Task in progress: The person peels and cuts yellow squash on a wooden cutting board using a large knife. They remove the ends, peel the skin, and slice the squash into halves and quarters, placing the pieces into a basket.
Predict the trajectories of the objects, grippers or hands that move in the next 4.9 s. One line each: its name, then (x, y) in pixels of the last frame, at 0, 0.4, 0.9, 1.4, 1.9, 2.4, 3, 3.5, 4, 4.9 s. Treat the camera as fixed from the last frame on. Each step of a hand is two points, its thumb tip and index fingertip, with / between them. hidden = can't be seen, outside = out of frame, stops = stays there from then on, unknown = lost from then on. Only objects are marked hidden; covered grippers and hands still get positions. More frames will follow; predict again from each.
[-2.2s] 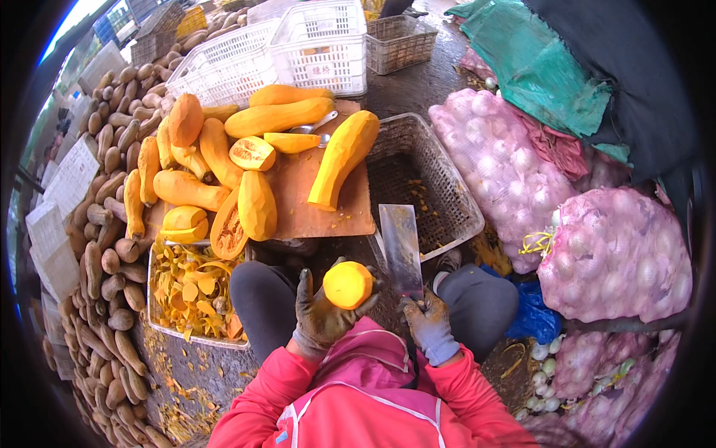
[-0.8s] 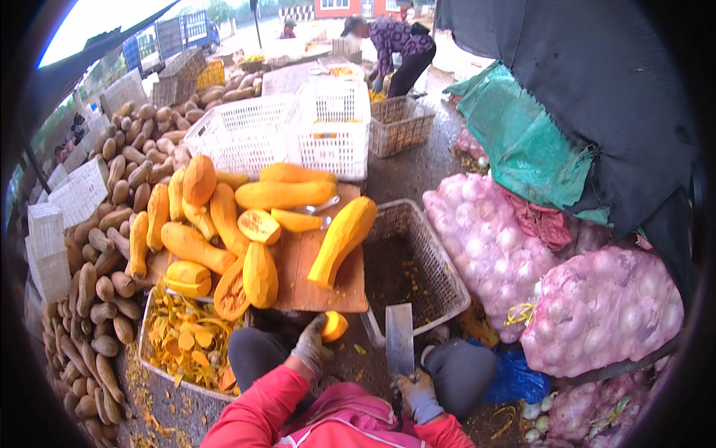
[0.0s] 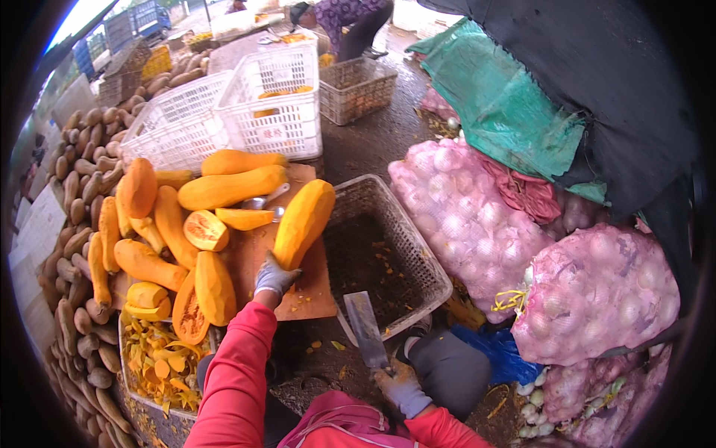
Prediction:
large steel cleaver: (366, 333) (347, 329) (332, 321) (307, 333) (297, 333) (269, 293) (260, 294) (266, 288) (253, 287) (254, 281)
long peeled squash: (302, 224) (286, 233) (272, 244) (279, 242) stops
blue plastic bag: (501, 355) (501, 355) (501, 355) (501, 355) (501, 355) (487, 366) (503, 390) outside outside outside
left hand: (300, 273)/(265, 249) (284, 284)/(259, 273) (266, 293)/(238, 273) (320, 351)/(328, 340) (301, 338)/(325, 341) (270, 297)/(288, 307) (260, 297)/(272, 295) (265, 290)/(278, 288) (259, 297)/(264, 291) (256, 292)/(261, 289)
right hand: (374, 372)/(378, 361) (357, 366)/(360, 353) (343, 363)/(347, 344) (324, 372)/(329, 344) (452, 357)/(465, 341) (446, 354)/(451, 332) (501, 437)/(503, 437) outside (509, 359)/(524, 338) (402, 321)/(410, 319)

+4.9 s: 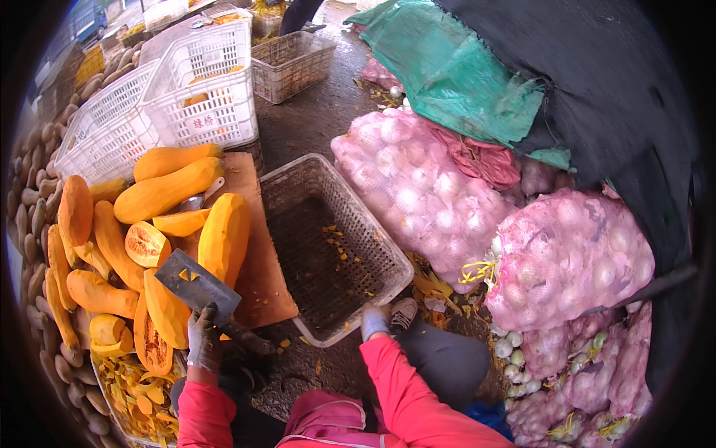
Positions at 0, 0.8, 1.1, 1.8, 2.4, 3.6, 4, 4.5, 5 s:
large steel cleaver: (206, 293) (207, 296) (245, 305) (242, 312) (226, 312) (228, 299) (226, 300) (229, 314) (230, 297)
long peeled squash: (223, 244) (223, 244) (223, 244) (236, 256) (231, 258) (239, 244) (235, 245) (232, 258) (238, 249)
dirty grey plastic crate: (329, 248) (303, 231) stops
left hand: (210, 306)/(214, 301) (213, 307)/(217, 303) (257, 322)/(263, 317) (252, 320)/(211, 318) (246, 320)/(209, 311) (258, 304)/(219, 295) (252, 309)/(217, 298) (252, 323)/(216, 315) (251, 313)/(217, 304)
right hand: (367, 305)/(375, 300) (296, 331)/(312, 300) (286, 362)/(279, 319) (277, 334)/(272, 319) (261, 331)/(253, 315) (262, 310)/(270, 306) (264, 313)/(271, 308) (268, 325)/(271, 320) (270, 315)/(277, 311)

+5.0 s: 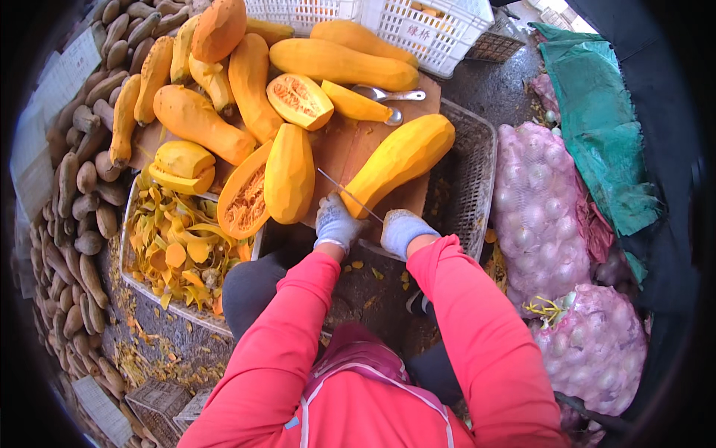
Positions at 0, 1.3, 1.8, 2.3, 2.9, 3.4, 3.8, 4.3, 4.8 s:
large steel cleaver: (352, 197) (332, 190) (348, 213) (438, 204) (432, 200) (374, 214) (426, 159) (437, 173) (467, 162)
long peeled squash: (398, 162) (400, 158) (405, 158) (405, 158) (405, 151) (385, 170) (392, 176) (396, 218) (394, 202)
peeled squash end piece: hidden hidden (329, 220) (373, 69) (455, 1) stops
left hand: (367, 224)/(335, 196) (361, 214)/(329, 193) (361, 229)/(342, 199) (405, 63)/(399, 58) (378, 203)/(358, 169) (357, 234)/(329, 195) (340, 220)/(329, 188) (346, 169)/(362, 154) (343, 227)/(329, 193)
right hand: (384, 236)/(388, 236) (365, 218)/(365, 216) (387, 237)/(385, 230) (421, 242)/(416, 242) (424, 237)/(427, 226) (393, 251)/(392, 231) (436, 203)/(440, 180) (438, 208)/(443, 198) (452, 193)/(454, 191)

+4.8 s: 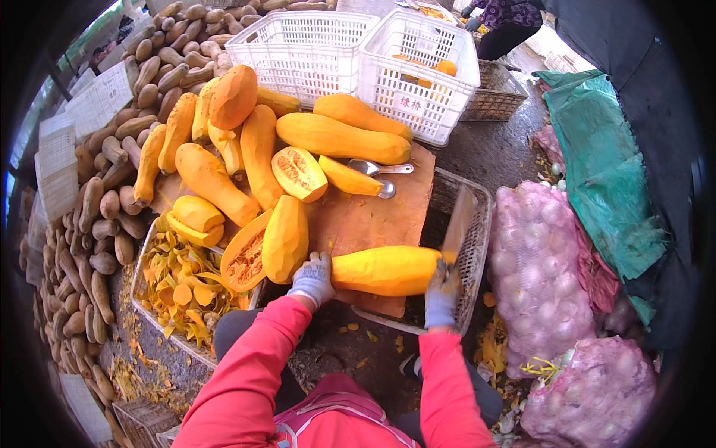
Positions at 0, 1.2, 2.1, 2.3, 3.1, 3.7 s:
large steel cleaver: (456, 230) (349, 286) (396, 298) (388, 291) (355, 255) (343, 257)
long peeled squash: (385, 270) (370, 238) (364, 233) stops
thick peeled squash slice: hidden hidden (336, 171) (401, 36) hidden hidden
left hand: (335, 291)/(324, 259) (345, 299)/(319, 274) (345, 179)/(343, 160) (359, 111)/(358, 100) (343, 303)/(309, 279) (355, 276)/(329, 253)
right hand: (440, 261)/(445, 259) (370, 309)/(372, 298) (387, 333)/(392, 327) (387, 328)/(392, 322) (367, 282)/(371, 271) (369, 289)/(372, 286)

